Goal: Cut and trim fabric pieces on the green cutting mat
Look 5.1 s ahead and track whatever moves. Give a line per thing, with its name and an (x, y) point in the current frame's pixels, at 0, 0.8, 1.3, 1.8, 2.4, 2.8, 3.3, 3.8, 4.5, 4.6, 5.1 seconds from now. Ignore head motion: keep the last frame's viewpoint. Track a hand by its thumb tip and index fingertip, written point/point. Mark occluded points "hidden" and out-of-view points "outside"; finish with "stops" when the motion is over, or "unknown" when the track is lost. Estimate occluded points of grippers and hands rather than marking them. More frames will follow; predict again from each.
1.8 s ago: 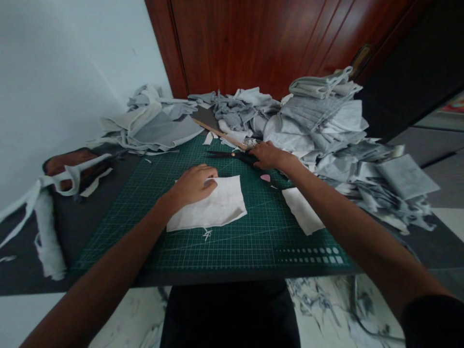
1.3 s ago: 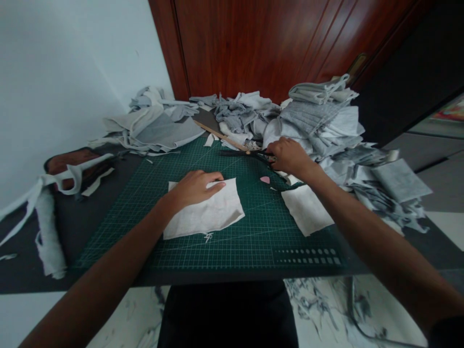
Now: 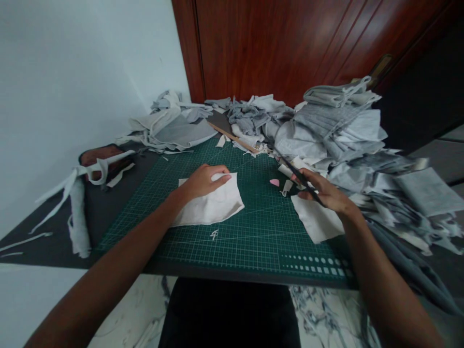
black tailor's scissors: (297, 174) (266, 198) (262, 203) stops
folded white fabric piece: (210, 200) (217, 204) stops
left hand: (229, 176)/(229, 179) (239, 185)/(238, 187) (242, 188)/(240, 190) stops
right hand: (294, 193)/(290, 180) (292, 215)/(280, 203) (290, 221)/(276, 206) (292, 222)/(276, 208) (292, 222)/(279, 212) (293, 223)/(283, 214) (293, 221)/(285, 215) (294, 220)/(287, 216) (298, 217)/(293, 217) stops

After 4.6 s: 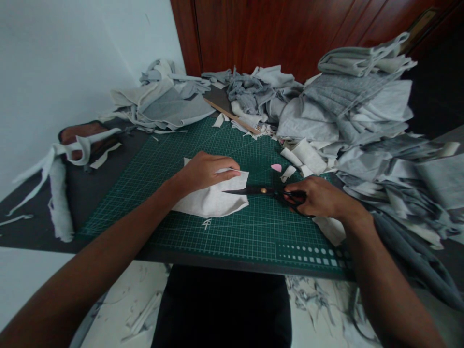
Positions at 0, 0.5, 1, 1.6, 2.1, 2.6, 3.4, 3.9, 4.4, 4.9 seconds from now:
black tailor's scissors: (263, 191) (264, 192) (261, 194) (257, 195) stops
folded white fabric piece: (212, 192) (212, 192) (213, 193) (216, 197) (219, 198) (219, 199) (216, 197) stops
left hand: (238, 173)/(236, 173) (239, 173)/(237, 173) (240, 175)/(238, 175) (244, 179)/(244, 178) (247, 181)/(245, 180) (247, 182)/(246, 181) (245, 179)/(244, 178) stops
right hand: (299, 205)/(293, 205) (298, 206)/(294, 207) (293, 211)/(285, 206) (289, 213)/(281, 205) (286, 215)/(278, 207) (287, 216)/(280, 209) (288, 215)/(284, 212) stops

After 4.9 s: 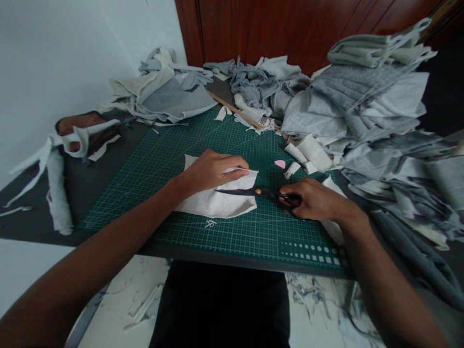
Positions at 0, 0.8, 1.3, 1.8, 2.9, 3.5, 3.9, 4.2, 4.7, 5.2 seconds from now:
black tailor's scissors: (259, 192) (259, 191) (259, 192) (262, 191) (266, 183) (258, 193) (258, 195) (256, 199) stops
folded white fabric piece: (216, 190) (216, 191) (214, 192) (214, 193) (214, 184) (215, 198) (214, 201) (215, 202) stops
left hand: (247, 173)/(244, 172) (244, 167)/(243, 167) (234, 169)/(230, 171) (234, 158)/(225, 163) (229, 148)/(225, 153) (240, 166)/(235, 168) (243, 169)/(235, 171) (244, 171)/(237, 174) (243, 175)/(240, 177) (243, 175)/(242, 176)
right hand: (292, 209)/(289, 208) (294, 206)/(290, 206) (295, 206)/(291, 206) (297, 208)/(295, 208) (297, 204)/(289, 197) (293, 211)/(286, 205) (293, 213)/(286, 207) (292, 216)/(284, 210) stops

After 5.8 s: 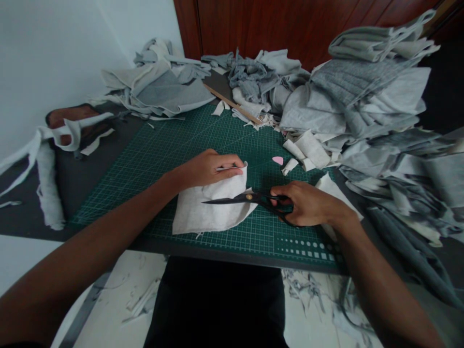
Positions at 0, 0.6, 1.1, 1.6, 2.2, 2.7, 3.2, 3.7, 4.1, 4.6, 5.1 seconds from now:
black tailor's scissors: (249, 197) (250, 197) (249, 196) (252, 191) (256, 178) (258, 175) stops
folded white fabric piece: (212, 200) (213, 200) (213, 200) (216, 193) (219, 177) (224, 174) (226, 172) stops
left hand: (240, 172)/(242, 173) (240, 173)/(241, 172) (240, 172)/(241, 172) (237, 161)/(235, 160) (228, 138)/(222, 145) (223, 129)/(217, 142) (217, 126)/(215, 140) (216, 128)/(215, 142) (216, 129)/(216, 142) (217, 130)/(217, 141) (216, 132)/(209, 142)
right hand: (287, 216)/(278, 210) (288, 213)/(279, 209) (287, 213)/(278, 210) (288, 209)/(281, 205) (282, 205)/(280, 195) (281, 202)/(279, 192) (279, 201)/(279, 191) (279, 200)/(280, 190) (282, 199)/(279, 190) stops

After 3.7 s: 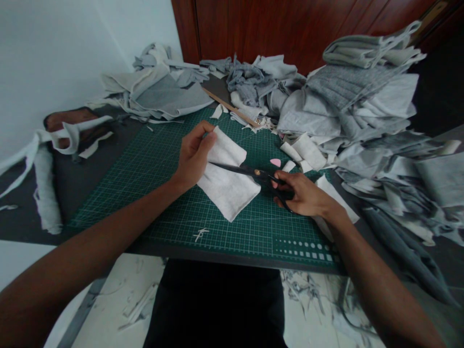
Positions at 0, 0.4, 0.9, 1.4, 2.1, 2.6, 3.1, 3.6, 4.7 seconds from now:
left hand: (215, 132)/(214, 145) (215, 133)/(215, 145) (216, 134)/(216, 144) (215, 136)/(208, 145) (231, 152)/(233, 147) (234, 153)/(237, 132) (234, 151)/(234, 126) (231, 150)/(232, 124) (231, 148)/(231, 124)
right hand: (278, 202)/(278, 192) (280, 201)/(277, 191) (280, 200)/(277, 193) (282, 201)/(278, 193) (285, 202)/(280, 195) (286, 203)/(281, 197) (286, 204)/(283, 198) (284, 203)/(285, 199) (289, 201)/(290, 198)

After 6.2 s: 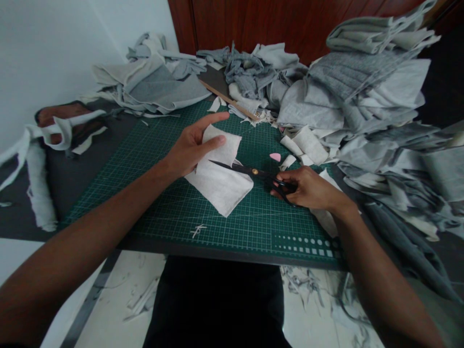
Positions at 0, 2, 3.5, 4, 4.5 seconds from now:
black tailor's scissors: (255, 172) (251, 182) stops
folded white fabric piece: (220, 170) hidden (225, 186) stops
right hand: (272, 194)/(282, 195) (270, 208)/(282, 201) (266, 212)/(283, 203) (267, 214)/(283, 204) (265, 217)/(283, 203)

